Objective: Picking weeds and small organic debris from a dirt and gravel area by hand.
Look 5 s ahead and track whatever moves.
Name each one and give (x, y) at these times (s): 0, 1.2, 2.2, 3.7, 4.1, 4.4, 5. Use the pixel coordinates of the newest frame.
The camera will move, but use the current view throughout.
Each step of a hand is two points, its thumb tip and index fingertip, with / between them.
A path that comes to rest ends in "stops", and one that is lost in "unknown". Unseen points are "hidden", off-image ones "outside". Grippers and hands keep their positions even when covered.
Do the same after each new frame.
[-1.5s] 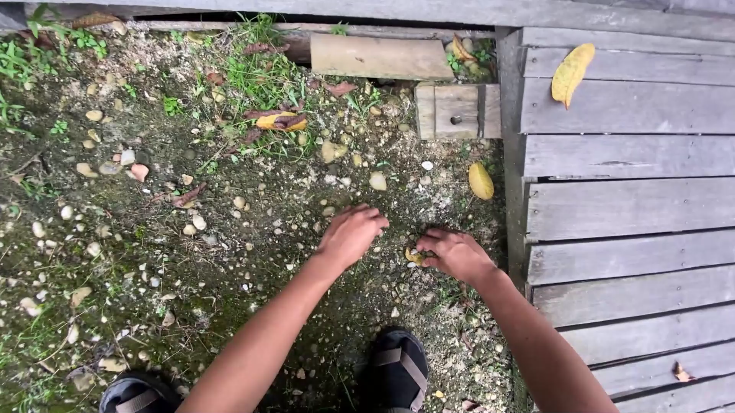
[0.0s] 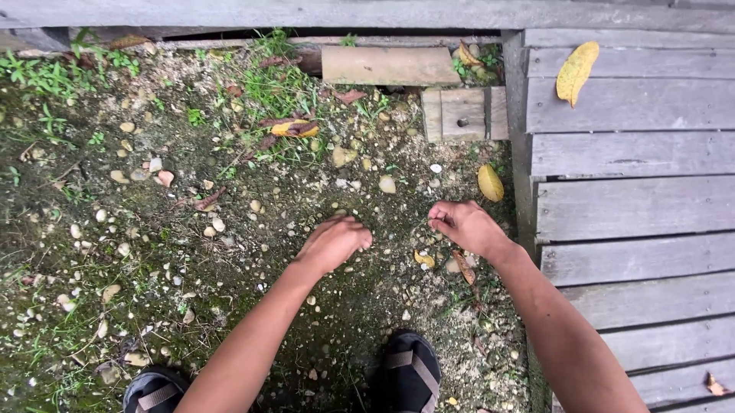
left hand: (362, 248)/(366, 246) (281, 179)/(286, 172) (279, 202)/(281, 197) (179, 276)/(202, 251) (164, 261)/(171, 254) (134, 269)/(127, 273) (154, 264)/(157, 263)
right hand: (438, 232)/(435, 229) (384, 150)/(389, 142) (378, 254)/(374, 255) (306, 187)/(292, 189) (304, 199)/(310, 197) (294, 236)/(301, 229) (255, 241)/(263, 235)

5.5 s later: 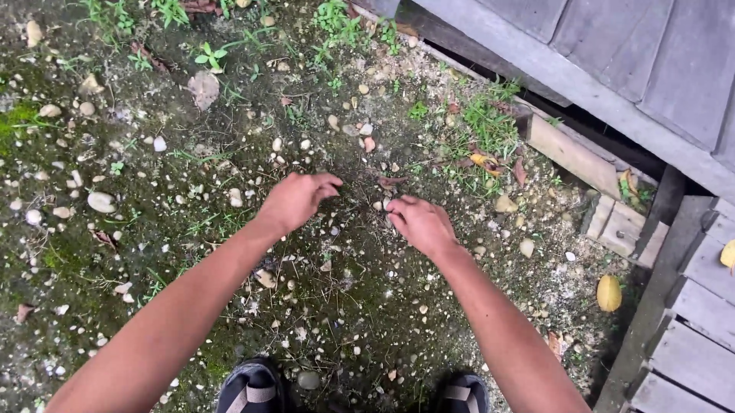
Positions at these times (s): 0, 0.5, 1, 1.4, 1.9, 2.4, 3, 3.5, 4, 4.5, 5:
left hand: (328, 197)/(337, 191) (278, 211)/(283, 210) (304, 231)/(302, 222) (303, 213)/(298, 208) (320, 202)/(328, 192) (293, 205)/(297, 197) (295, 203)/(299, 197) (296, 206)/(300, 199) (259, 218)/(260, 216) (211, 236)/(214, 234) (224, 226)/(222, 220)
right hand: (392, 220)/(390, 214) (354, 223)/(357, 221) (480, 165)/(490, 142) (433, 198)/(428, 182) (420, 211)/(416, 198) (392, 222)/(386, 215) (424, 194)/(420, 185) (404, 223)/(405, 226) (420, 195)/(422, 186) (328, 222)/(325, 211) (282, 209)/(281, 208)

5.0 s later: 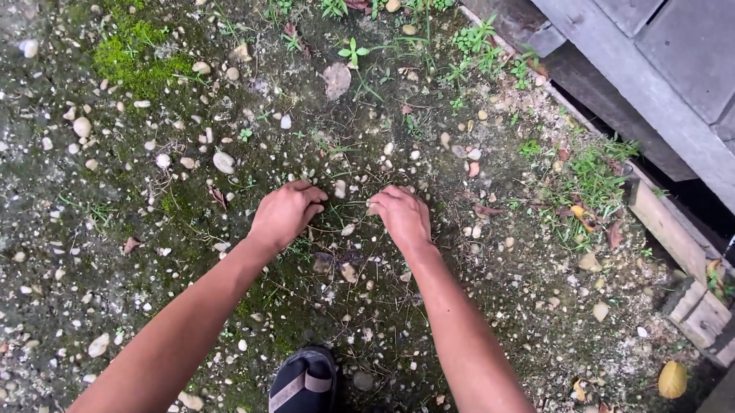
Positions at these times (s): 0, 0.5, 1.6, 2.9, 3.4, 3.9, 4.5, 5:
left hand: (319, 210)/(317, 203) (342, 211)/(342, 209) (528, 215)/(546, 190) (258, 287)/(259, 284) (273, 297)/(273, 292) (279, 291)/(274, 286) (358, 270)/(350, 273) (437, 309)/(451, 279)
right hand: (372, 207)/(370, 206) (410, 189)/(410, 187) (625, 249)/(638, 228) (375, 280)/(374, 273) (311, 280)/(311, 276) (314, 274)/(313, 274) (490, 293)/(483, 292) (531, 222)/(524, 222)

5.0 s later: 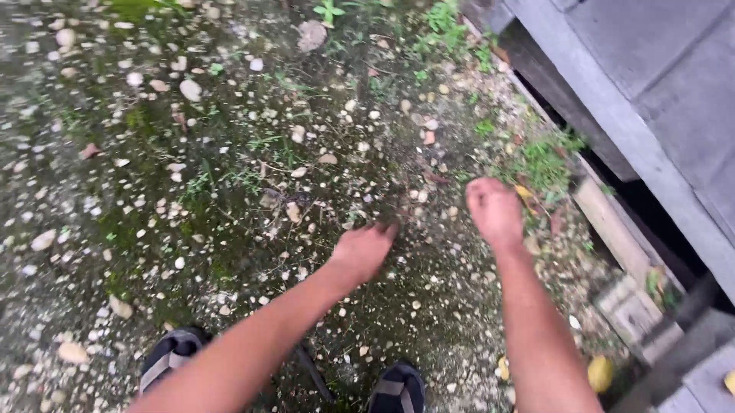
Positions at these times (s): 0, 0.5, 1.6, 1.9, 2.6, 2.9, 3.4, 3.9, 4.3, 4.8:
thin green grass sprig: (200, 181) (200, 181) (190, 180) (180, 180) (172, 183) (237, 183) (451, 200) hidden hidden hidden
left hand: (370, 260)/(389, 235) (198, 297)/(196, 291) (201, 195)/(199, 195) (189, 192)/(189, 196) (187, 194)/(185, 195) (240, 191)/(243, 192) (437, 209)/(435, 217) (340, 233)/(335, 238) (202, 221)/(203, 215) (224, 196)/(224, 188)
right hand: (472, 191)/(467, 192) (337, 206)/(338, 204) (219, 195)/(221, 185) (210, 192)/(215, 180) (259, 189)/(259, 186) (371, 196)/(373, 192) (489, 223)/(491, 220) (465, 224)/(465, 213) (304, 220)/(305, 210) (267, 203)/(272, 191)

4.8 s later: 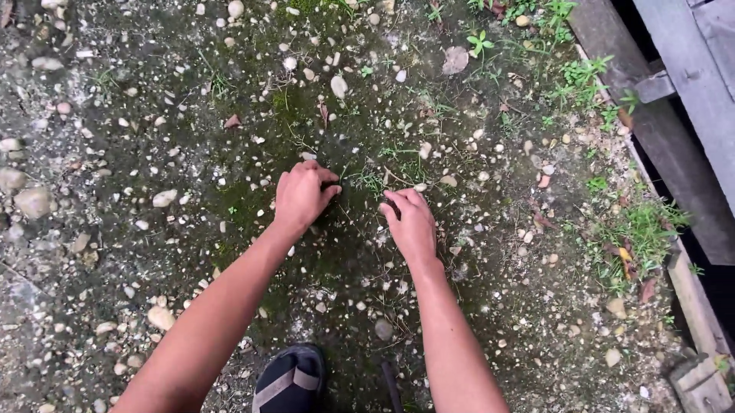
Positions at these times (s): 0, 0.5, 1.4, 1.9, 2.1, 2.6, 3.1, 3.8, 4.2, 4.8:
left hand: (334, 191)/(335, 183) (340, 187)/(338, 183) (340, 186)/(331, 174) (333, 180)/(329, 182) (332, 177)/(328, 178) (331, 190)/(329, 189) (351, 192)/(349, 194) (567, 260)/(570, 263) (576, 268)/(588, 251) (414, 235)/(403, 232)
right hand: (382, 208)/(386, 197) (377, 194)/(380, 192) (423, 211)/(422, 212) (430, 217)/(427, 217) (432, 222)/(430, 222) (426, 224)/(425, 225) (450, 230)/(449, 229) (592, 295)/(597, 289) (618, 299)/(639, 296) (466, 234)/(472, 225)

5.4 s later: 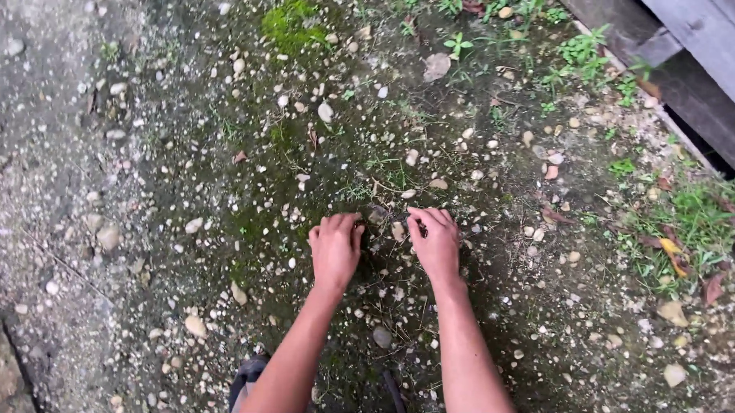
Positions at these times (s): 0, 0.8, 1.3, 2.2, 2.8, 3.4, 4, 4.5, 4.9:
small green weed tuft: (355, 192) (359, 190) (356, 191) (351, 189) (362, 189) (529, 232) hidden hidden hidden
left hand: (361, 231)/(360, 222) (361, 199)/(359, 195) (359, 197)/(359, 196) (354, 190)/(353, 192) (366, 193)/(362, 194) (525, 234)/(523, 237) (574, 247)/(561, 247) (443, 215)/(450, 211) (361, 208)/(369, 199)
right hand: (409, 220)/(406, 212) (408, 231)/(404, 223) (406, 224)/(406, 217) (410, 184)/(408, 186) (437, 214)/(439, 209) (603, 276)/(603, 273) (649, 285)/(649, 281) (531, 219)/(532, 208) (447, 193)/(445, 184)

